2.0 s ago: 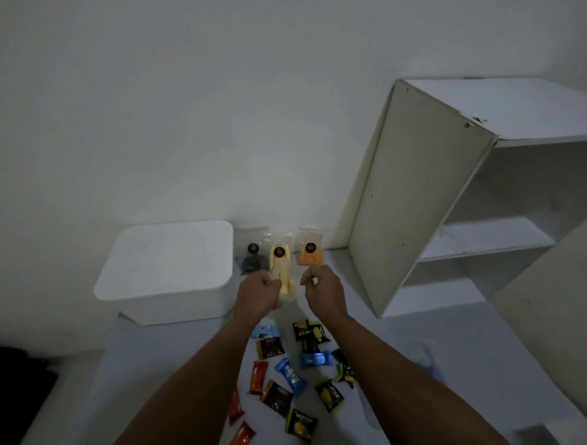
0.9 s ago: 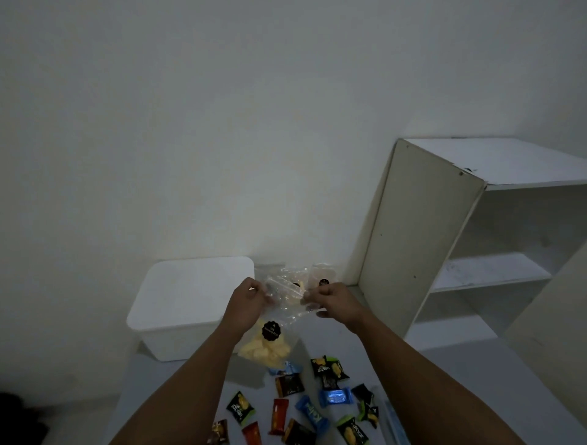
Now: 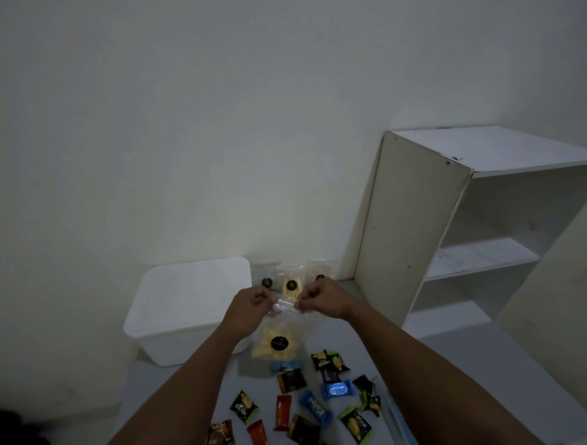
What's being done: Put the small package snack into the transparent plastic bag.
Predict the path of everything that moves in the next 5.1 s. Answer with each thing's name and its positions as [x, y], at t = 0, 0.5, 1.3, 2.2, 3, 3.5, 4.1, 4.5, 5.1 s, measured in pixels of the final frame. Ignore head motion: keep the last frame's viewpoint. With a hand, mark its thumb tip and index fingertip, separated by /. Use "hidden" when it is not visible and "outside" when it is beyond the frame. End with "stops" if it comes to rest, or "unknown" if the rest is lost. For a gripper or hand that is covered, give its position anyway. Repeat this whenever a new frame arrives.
clear zip bag of yellow snack pieces: [281, 336] [284, 342] [287, 345] [275, 343] [273, 332] [277, 323] [284, 325] [287, 324] [286, 338]
left hand: [276, 299]/[274, 306] [280, 305]/[279, 314] [284, 306]/[281, 318] [272, 306]/[267, 316] [265, 297]/[267, 307] [263, 288]/[266, 298] [260, 289]/[266, 299] [267, 288]/[272, 298] [279, 298]/[284, 309]
right hand: [296, 306]/[298, 308] [289, 309]/[293, 313] [286, 309]/[299, 316] [287, 311]/[290, 316] [289, 304]/[293, 311] [298, 295]/[298, 298] [304, 289]/[307, 294] [301, 290]/[302, 295] [294, 306]/[298, 312]

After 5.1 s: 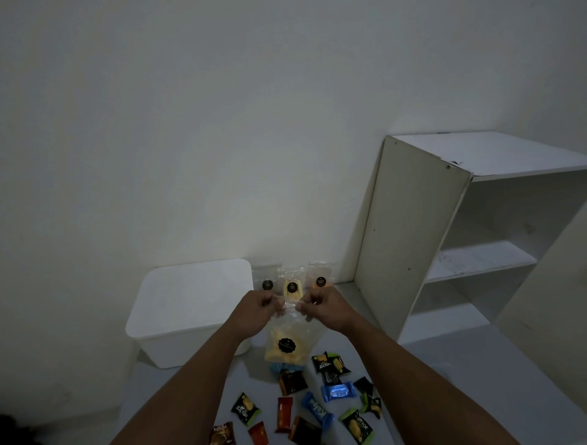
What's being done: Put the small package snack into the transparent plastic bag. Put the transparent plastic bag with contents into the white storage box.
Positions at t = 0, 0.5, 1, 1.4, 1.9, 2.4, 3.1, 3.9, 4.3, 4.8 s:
clear zip bag of yellow snack pieces: [289, 339] [285, 344] [298, 339] [330, 328] [348, 291] [345, 280] stops
left hand: [282, 299]/[286, 310] [280, 301]/[283, 309] [285, 299]/[290, 304] [314, 288]/[318, 291] [343, 288]/[342, 291] [346, 284]/[340, 284] [339, 288]/[331, 282] [311, 320]/[306, 316] [261, 350]/[258, 346] [158, 360]/[162, 364]
right hand: [297, 307]/[301, 313] [290, 308]/[298, 312] [317, 310]/[325, 316] [355, 301]/[354, 303] [365, 275]/[362, 279] [354, 277]/[358, 274] [348, 289]/[350, 284] [336, 315]/[341, 313] [306, 340]/[316, 336] [278, 321]/[288, 315]

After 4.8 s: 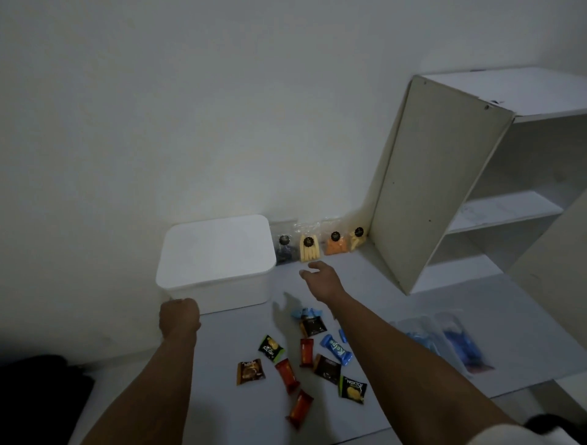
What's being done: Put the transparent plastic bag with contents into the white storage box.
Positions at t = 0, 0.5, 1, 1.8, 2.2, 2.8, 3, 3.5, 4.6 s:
white storage box lid: [216, 250] [218, 251] [217, 254] [268, 235] [330, 267] [336, 288] [336, 282] [340, 278] [336, 282]
left hand: [190, 307]/[194, 310] [173, 263]/[165, 269] [175, 254]/[167, 270] [210, 241]/[212, 248] [278, 276]/[284, 278] [303, 299]/[304, 295] [315, 286]/[304, 290] [317, 281]/[305, 279] [272, 235]/[274, 231]
right hand: [300, 271]/[308, 266] [270, 250]/[277, 256] [272, 258]/[269, 259] [330, 248]/[324, 239] [393, 284]/[387, 285] [395, 281]/[392, 284] [387, 277]/[388, 280] [386, 277]/[386, 273] [318, 230]/[314, 224]

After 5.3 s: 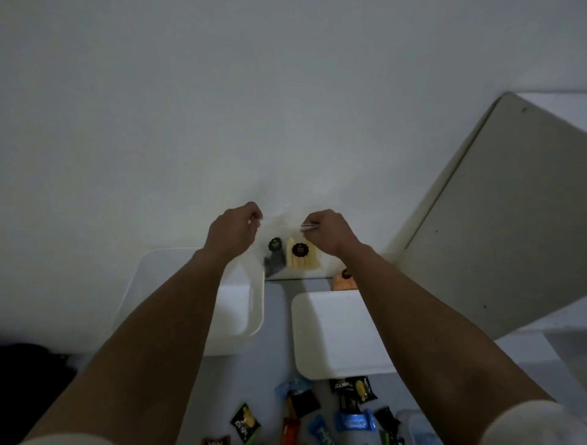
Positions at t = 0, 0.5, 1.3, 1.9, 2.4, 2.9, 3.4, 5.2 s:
clear zip bag of yellow snack pieces: [378, 275] [378, 275] [378, 275] [378, 275] [377, 272] [365, 274] [352, 267] [229, 294]
clear zip bag of dark snacks: [273, 250] [187, 258] [181, 298] stops
clear zip bag of yellow sticks: [301, 250] [219, 261] [208, 288] stops
clear zip bag of orange snacks: [344, 278] [344, 278] [344, 278] [344, 278] [346, 275] [344, 277] [326, 265] [212, 295]
left hand: [255, 223]/[259, 220] [169, 234]/[177, 237] [166, 270]/[171, 257] [301, 249]/[300, 242] [340, 275]/[332, 267] [339, 271]/[341, 274] [318, 258]/[321, 262] [194, 290]/[194, 294]
right hand: [308, 234]/[304, 235] [222, 244]/[223, 243] [216, 277]/[219, 260] [353, 256]/[353, 248] [375, 271]/[397, 264] [376, 269]/[382, 265] [364, 255]/[366, 263] [229, 288]/[253, 283]

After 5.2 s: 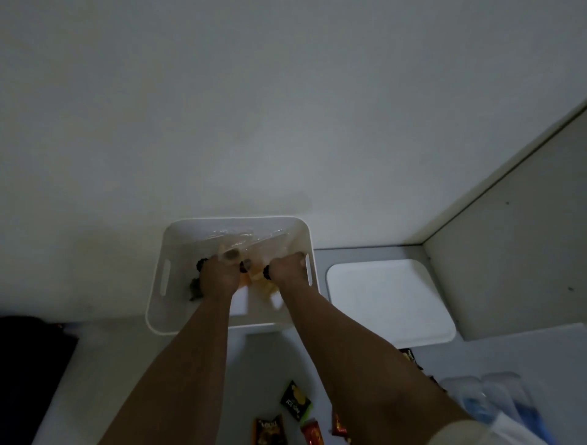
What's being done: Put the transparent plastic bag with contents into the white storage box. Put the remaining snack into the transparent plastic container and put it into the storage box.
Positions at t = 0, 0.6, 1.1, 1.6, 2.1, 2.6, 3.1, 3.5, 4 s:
clear zip bag of yellow snack pieces: [269, 271] [274, 275] [278, 278] [278, 278] [278, 278] [278, 278] [278, 278] [278, 278] hidden
clear container with dark blue and red packets: [518, 406] [518, 406] [512, 410] [506, 415] [505, 399] [487, 423] [497, 413] [426, 336] [300, 286]
clear container with light blue packets: [472, 401] [472, 401] [472, 401] [472, 401] [482, 435] [483, 438] [489, 423] [421, 357] [298, 314]
left hand: [231, 267]/[229, 271] [306, 266]/[303, 265] [488, 387]/[464, 372] [486, 440]/[469, 435] [502, 429]/outside outside/[488, 422] outside/[513, 440] [469, 371]/[447, 366] [291, 276]/[290, 299]
right hand: [272, 265]/[293, 257] [365, 284]/[357, 270] [540, 386]/[532, 372] [567, 444]/[558, 444] [574, 424]/[579, 430] outside/[535, 424] [563, 443]/[553, 432] [498, 351]/[471, 324] [341, 282]/[339, 295]

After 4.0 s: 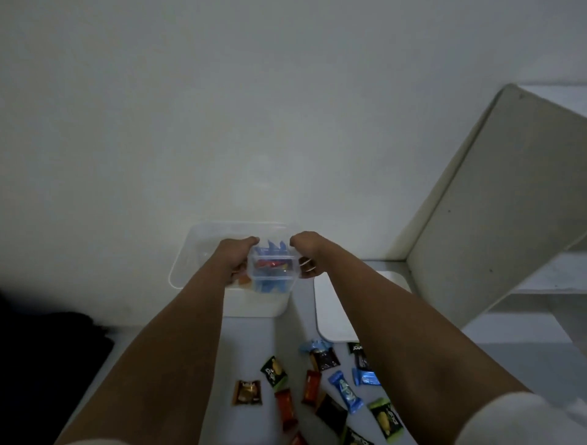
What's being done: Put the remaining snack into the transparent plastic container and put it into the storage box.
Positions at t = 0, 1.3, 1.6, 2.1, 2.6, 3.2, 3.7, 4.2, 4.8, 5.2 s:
clear container with dark blue and red packets: [273, 260] [265, 272] [263, 267] [268, 268] stops
handful of light blue snack packets: [346, 391] [346, 391] [346, 391] [346, 391] [346, 391] [346, 391] [346, 391] [348, 397] [338, 375] [339, 366]
handful of blue and black-green snack packets: [366, 377] [366, 377] [366, 377] [366, 377] [366, 377] [363, 374] [365, 380] [373, 387] [362, 373] [374, 363]
black and green cookie packet: [359, 348] [359, 348] [359, 348] [359, 348] [359, 348] [356, 336] [360, 347] [352, 345] stops
left hand: [258, 238]/[257, 253] [257, 280]/[254, 276] [249, 268]/[244, 267] [309, 301]/[310, 296] [327, 369]/[314, 352] [336, 371]/[325, 339] [331, 376]/[323, 355] [362, 428]/[340, 355] [340, 395]/[339, 375] [346, 383]/[345, 367]
right hand: [294, 247]/[293, 257] [265, 278]/[273, 259] [260, 269]/[270, 262] [370, 320]/[372, 318] [407, 364]/[407, 360] [359, 354]/[363, 332] [361, 358]/[364, 348] [375, 438]/[381, 363] [361, 387]/[362, 368] [368, 368]/[373, 359]

